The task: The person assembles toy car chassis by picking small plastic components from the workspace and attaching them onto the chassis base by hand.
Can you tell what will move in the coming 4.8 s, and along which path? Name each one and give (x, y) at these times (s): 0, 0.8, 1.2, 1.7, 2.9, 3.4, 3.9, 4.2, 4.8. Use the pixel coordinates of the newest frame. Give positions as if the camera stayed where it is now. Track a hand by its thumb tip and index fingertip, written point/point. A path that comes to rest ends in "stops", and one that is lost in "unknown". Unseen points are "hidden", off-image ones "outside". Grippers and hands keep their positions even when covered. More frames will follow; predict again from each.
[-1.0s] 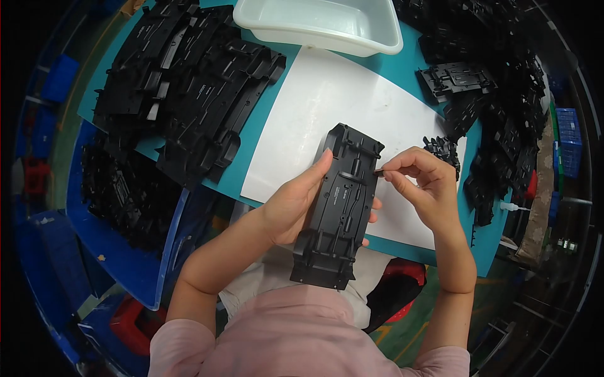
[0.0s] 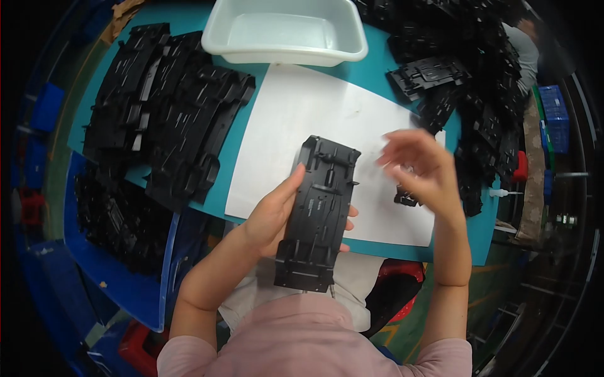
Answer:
small black plastic component: hidden (409, 146) (370, 159) (369, 158) (363, 157) (363, 157) (359, 154) stops
right hand: (388, 168)/(387, 141) (413, 146)/(413, 145) (381, 163)/(378, 160) (381, 161)/(377, 157) (378, 162)/(376, 158) (389, 147)/(386, 141) (366, 155)/(376, 149) (364, 154)/(374, 149) (364, 157)/(376, 154)

